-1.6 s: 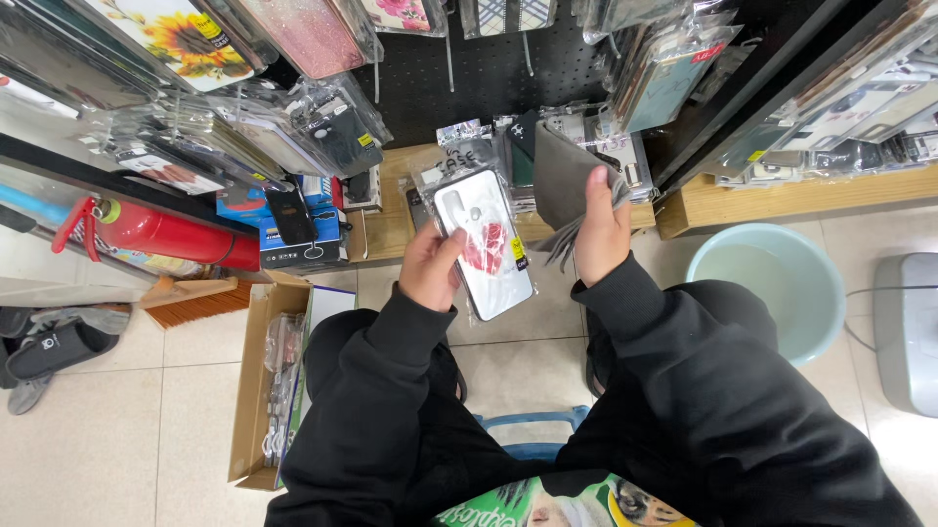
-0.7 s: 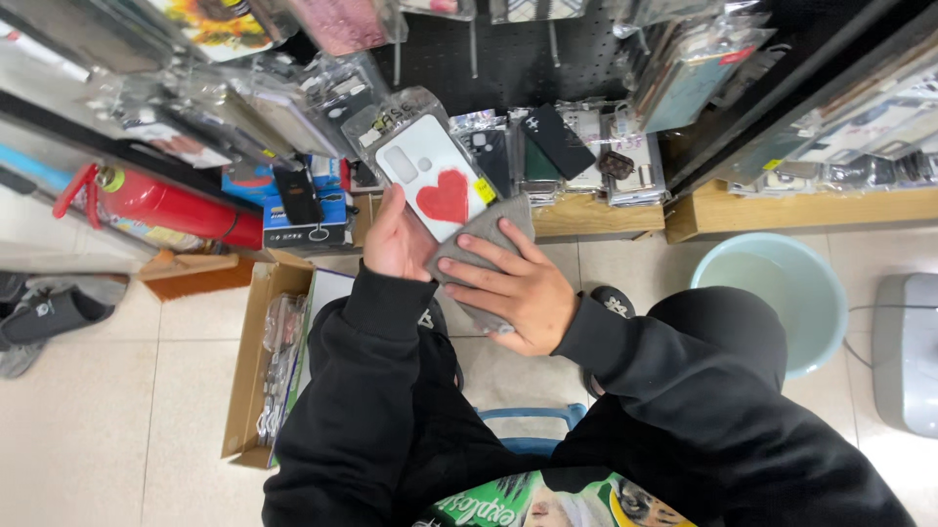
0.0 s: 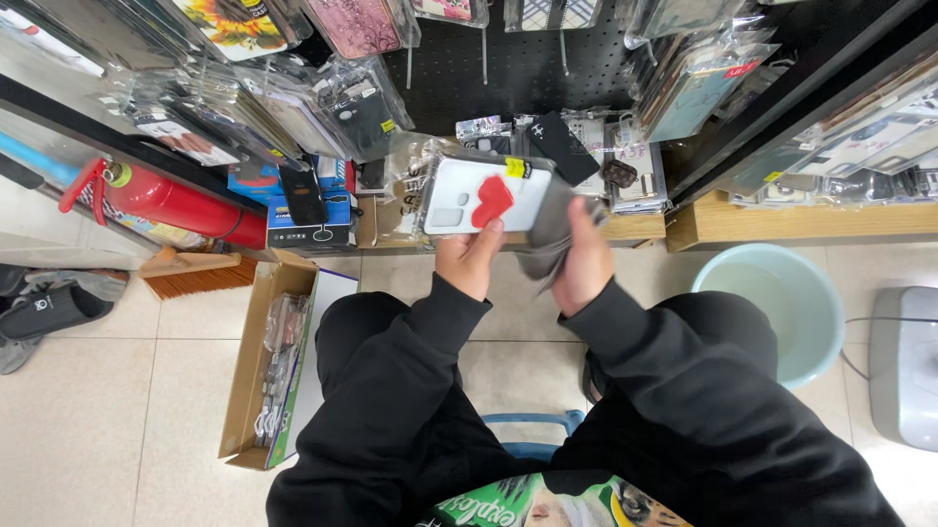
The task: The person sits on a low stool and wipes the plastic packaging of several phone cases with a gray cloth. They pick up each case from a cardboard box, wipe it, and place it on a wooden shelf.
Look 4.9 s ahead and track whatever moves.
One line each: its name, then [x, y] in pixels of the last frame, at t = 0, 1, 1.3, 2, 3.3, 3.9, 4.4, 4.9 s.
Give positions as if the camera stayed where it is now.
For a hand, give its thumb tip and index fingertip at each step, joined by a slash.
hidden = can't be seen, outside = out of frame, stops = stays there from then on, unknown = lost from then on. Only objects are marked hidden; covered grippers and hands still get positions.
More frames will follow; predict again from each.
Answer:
gray cloth: [554, 228] [648, 219] [639, 239] [660, 255] [640, 215] [627, 197] [627, 221] [578, 196]
packaged white phone case with red heart: [484, 198] [179, 284] [253, 274] [283, 277] hidden hidden hidden hidden
packaged smoky translucent phone case: [439, 204] [439, 204] [439, 204] [439, 204] [439, 204] [439, 204] [418, 208] [421, 158]
left hand: [498, 218]/[483, 189] [189, 299]/[163, 280] [261, 289]/[256, 279] [273, 285]/[261, 284] [317, 181]/[274, 180] [385, 203]/[372, 195] [426, 228]/[398, 227] [442, 201]/[399, 150]
right hand: [570, 192]/[545, 186] [694, 219]/[707, 197] [682, 204]/[650, 197] [697, 276]/[710, 223] [673, 198]/[627, 205] [649, 169]/[621, 200] [644, 186]/[617, 216] [635, 159]/[593, 155]

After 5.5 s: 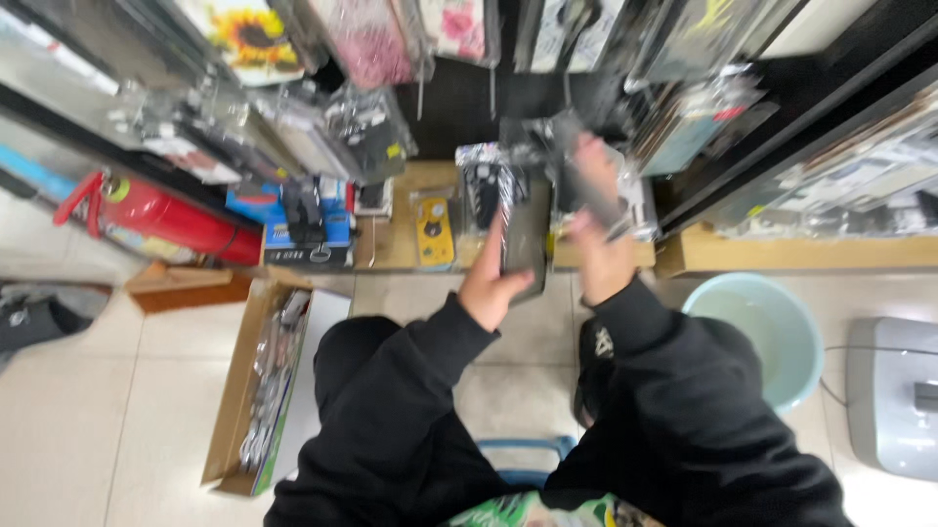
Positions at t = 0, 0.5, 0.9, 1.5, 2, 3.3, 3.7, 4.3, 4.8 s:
gray cloth: [586, 179] [484, 276] [537, 231] [588, 194] [489, 253] [567, 255] [585, 225] [579, 242] [572, 230]
packaged smoky translucent phone case: [523, 220] [466, 186] [530, 236] [498, 218] [482, 203] [469, 218] [493, 232] [475, 219] [489, 212]
left hand: [532, 272]/[502, 203] [428, 217]/[462, 190] [481, 241]/[533, 229] [500, 238]/[489, 197] [436, 215]/[464, 187] [490, 259]/[476, 241] [509, 264]/[495, 241] [484, 258]/[477, 245] [502, 239]/[441, 203]
right hand: [570, 217]/[587, 196] [464, 339]/[447, 283] [517, 257]/[520, 196] [595, 167]/[591, 174] [479, 320]/[459, 268] [573, 207]/[551, 210] [621, 201]/[585, 188] [565, 204]/[566, 191] [529, 238]/[553, 198]

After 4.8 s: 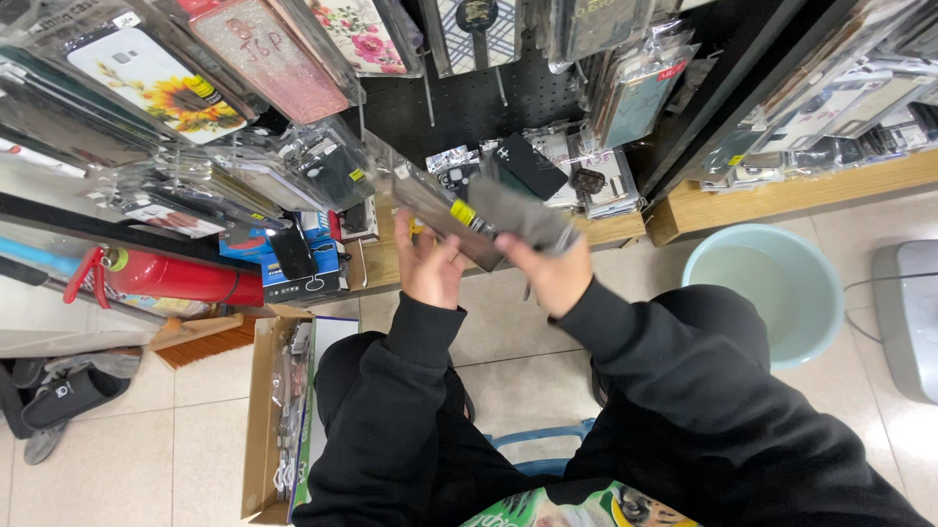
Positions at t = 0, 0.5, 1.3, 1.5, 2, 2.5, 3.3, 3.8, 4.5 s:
gray cloth: [519, 217] [476, 241] [460, 273] [489, 230] [515, 205] [543, 189] [481, 248] [497, 229] [500, 229]
packaged smoky translucent phone case: [443, 212] [466, 228] [465, 222] [495, 289] [505, 285] [499, 290] [497, 307] [497, 288] [499, 283]
left hand: [459, 237]/[401, 212] [431, 250]/[459, 217] [407, 237]/[438, 202] [480, 259]/[476, 211] [490, 252]/[496, 229] [481, 261]/[477, 232] [487, 313]/[495, 261] [481, 301]/[478, 241] [494, 296]/[488, 235]
right hand: [477, 233]/[495, 189] [457, 299]/[441, 235] [442, 322]/[430, 259] [490, 248]/[473, 192] [521, 224]/[497, 176] [550, 197]/[531, 177] [496, 305]/[457, 267] [510, 254]/[484, 221] [497, 223]/[483, 191]

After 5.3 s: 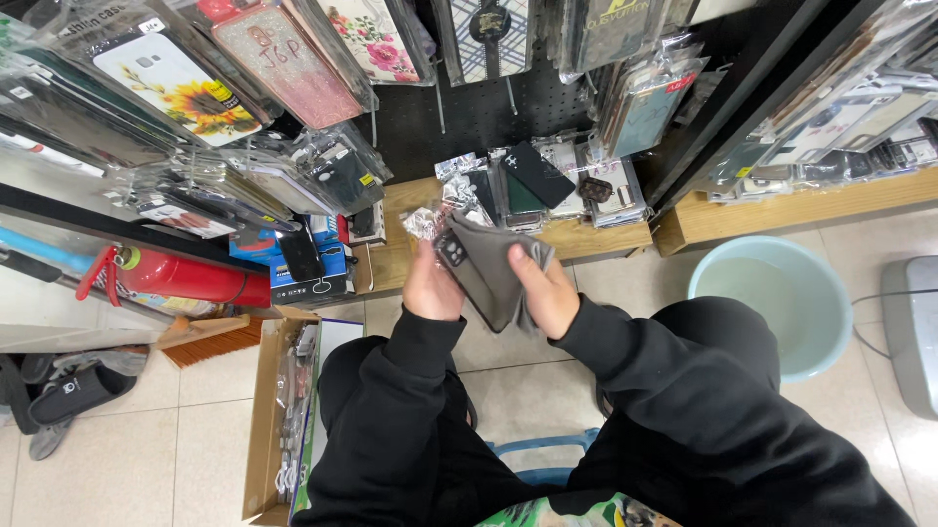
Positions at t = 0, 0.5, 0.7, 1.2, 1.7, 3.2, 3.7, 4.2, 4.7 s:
gray cloth: [501, 263] [481, 261] [495, 238] [534, 210] [513, 229] [670, 243] [625, 258] [618, 266] [579, 253]
packaged smoky translucent phone case: [469, 275] [487, 298] [494, 301] [483, 280] [498, 287] [284, 338] hidden hidden hidden
left hand: [423, 234]/[453, 215] [493, 303]/[488, 233] [500, 310]/[495, 238] [488, 275]/[472, 214] [499, 297]/[490, 228] [276, 344]/[266, 336] [295, 346]/[285, 355] [441, 266]/[418, 268] [412, 278]/[396, 272]
right hand: [498, 234]/[480, 224] [485, 313]/[447, 269] [499, 286]/[472, 242] [545, 209]/[523, 181] [503, 222]/[498, 206] [693, 227]/[711, 226] [653, 234]/[659, 258] [644, 244]/[653, 251] [591, 221]/[616, 234]

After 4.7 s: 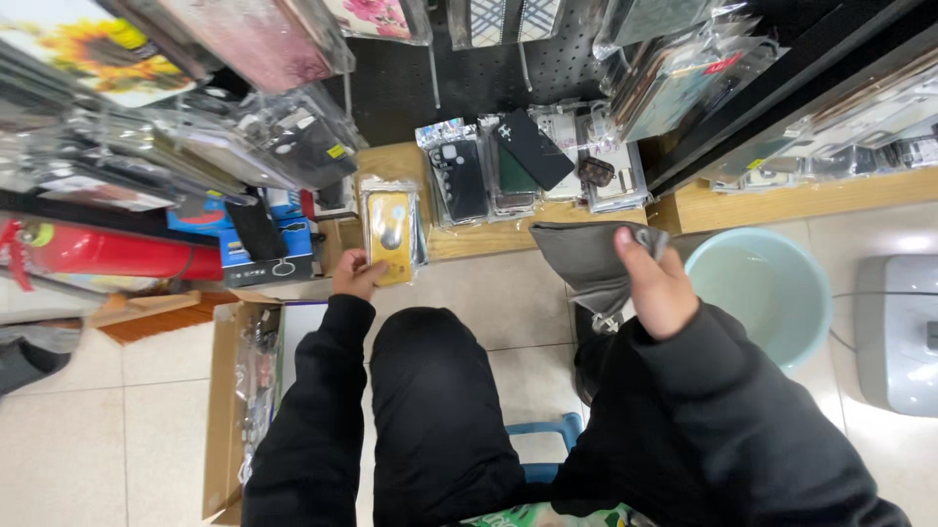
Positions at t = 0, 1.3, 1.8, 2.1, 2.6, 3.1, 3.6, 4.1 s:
gray cloth: [589, 261] [500, 274] [468, 329] [469, 319] [508, 260] [519, 261] [515, 308] [540, 254]
packaged yellow phone case with bear: [388, 234] [493, 231] [436, 231] [443, 245] [500, 338] [421, 290] [488, 383] [504, 346]
left hand: [389, 262]/[370, 254] [434, 275]/[480, 239] [386, 260]/[388, 209] [417, 268]/[418, 214] [477, 302]/[466, 231] [418, 295]/[382, 208] [482, 371]/[512, 300] [492, 334]/[496, 263]
right hand: [609, 229]/[630, 238] [457, 335]/[443, 266] [447, 397]/[417, 344] [463, 369]/[436, 314] [504, 302]/[498, 225] [542, 256]/[524, 253] [483, 395]/[441, 303] [532, 229]/[526, 271]

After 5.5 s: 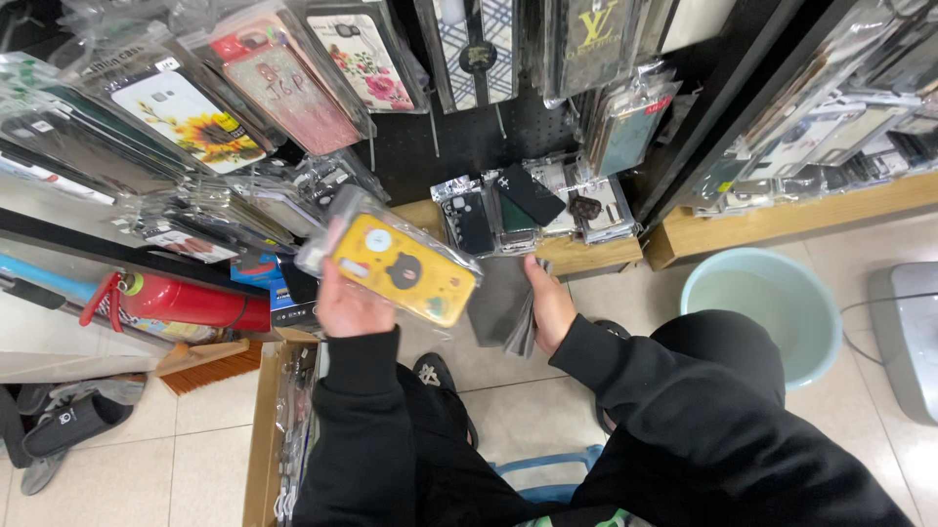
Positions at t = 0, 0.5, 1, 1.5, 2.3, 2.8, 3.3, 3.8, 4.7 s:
gray cloth: [503, 303] [533, 251] [455, 308] [560, 209] [488, 263] [480, 291] [508, 245] [492, 273] [459, 308]
packaged yellow phone case with bear: [402, 269] [427, 252] [447, 245] [514, 303] [502, 321] [477, 321] [491, 302] [435, 277] [397, 258]
left hand: [323, 249]/[346, 218] [413, 251]/[385, 234] [396, 257]/[449, 241] [507, 320]/[489, 259] [495, 324]/[480, 253] [485, 329]/[487, 292] [489, 312]/[483, 255] [370, 253]/[387, 222] [339, 253]/[359, 217]
right hand: [513, 244]/[509, 264] [512, 253]/[521, 240] [443, 366]/[421, 312] [555, 174]/[558, 182] [485, 311]/[453, 251] [487, 361]/[433, 293] [507, 234]/[508, 271] [484, 277]/[487, 276] [454, 363]/[427, 328]

